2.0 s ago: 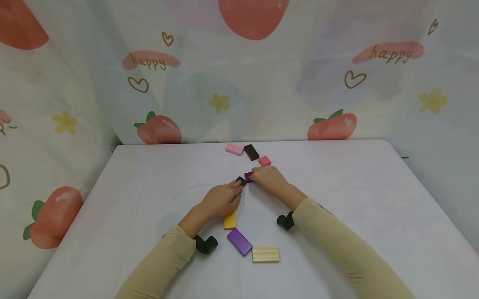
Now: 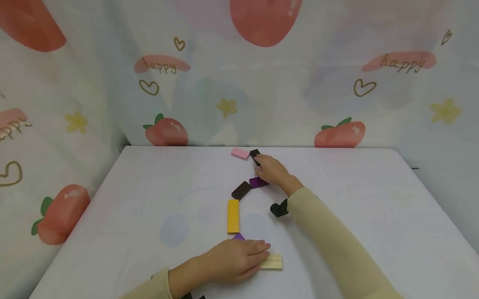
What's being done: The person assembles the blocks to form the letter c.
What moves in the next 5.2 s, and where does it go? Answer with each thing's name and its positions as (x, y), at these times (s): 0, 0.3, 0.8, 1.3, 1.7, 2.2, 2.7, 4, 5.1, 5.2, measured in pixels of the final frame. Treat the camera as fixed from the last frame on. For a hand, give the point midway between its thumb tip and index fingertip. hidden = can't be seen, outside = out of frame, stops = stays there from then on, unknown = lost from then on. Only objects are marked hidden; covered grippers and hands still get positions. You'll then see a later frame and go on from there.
black rectangular block: (256, 155) (256, 155) (268, 152) (280, 158) (285, 165) (287, 171) (289, 181) (293, 208) (295, 231) (295, 233)
left hand: (273, 260) (277, 272) stops
right hand: (264, 163) (263, 163) (277, 156) (289, 162) (293, 168) (297, 176) (299, 187) (304, 216) (308, 239) (308, 240)

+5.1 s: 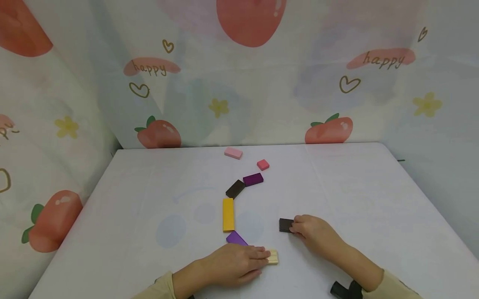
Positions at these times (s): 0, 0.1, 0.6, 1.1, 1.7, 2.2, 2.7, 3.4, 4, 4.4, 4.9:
black rectangular block: (287, 225) (288, 227) (287, 234) (287, 241) (286, 247) (285, 250) (285, 251) (284, 250) (285, 250) (286, 249) (289, 248)
right hand: (301, 232) (301, 234) (302, 241) (302, 248) (303, 252) (302, 254) (302, 255) (302, 254) (301, 253) (293, 252) (285, 221)

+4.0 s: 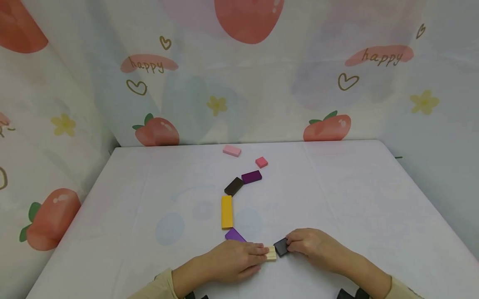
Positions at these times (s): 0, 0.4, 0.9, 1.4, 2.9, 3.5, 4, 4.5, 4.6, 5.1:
light pink rectangular block: (232, 150) (232, 150) (232, 150) (232, 150) (228, 150) (247, 146) (268, 148) (277, 153) (278, 154) (279, 163)
left hand: (272, 263) (272, 259) (266, 226) (256, 200) (258, 182) stops
right hand: (299, 250) (291, 249) (283, 218) (268, 191) (241, 156) (262, 154) (281, 153) (290, 158) (291, 159) (292, 167)

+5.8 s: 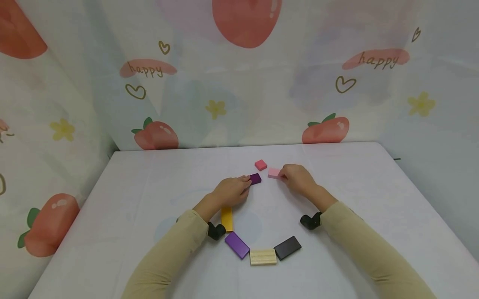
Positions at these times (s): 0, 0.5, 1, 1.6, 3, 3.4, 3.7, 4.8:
right hand: (288, 178) (284, 180) (282, 180) (282, 181) (282, 182) (281, 183) (279, 183) (277, 163)

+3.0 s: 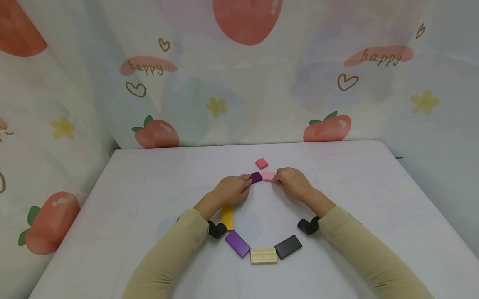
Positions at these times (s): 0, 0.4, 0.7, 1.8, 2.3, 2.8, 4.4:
small hot pink square block: (261, 163) (261, 163) (261, 163) (261, 163) (261, 163) (261, 164) (303, 184)
left hand: (260, 185) (260, 184) (260, 182) (261, 194) (282, 239) (290, 260) unknown
right hand: (283, 181) (282, 182) (280, 182) (278, 161) (271, 165) (270, 168) (311, 188)

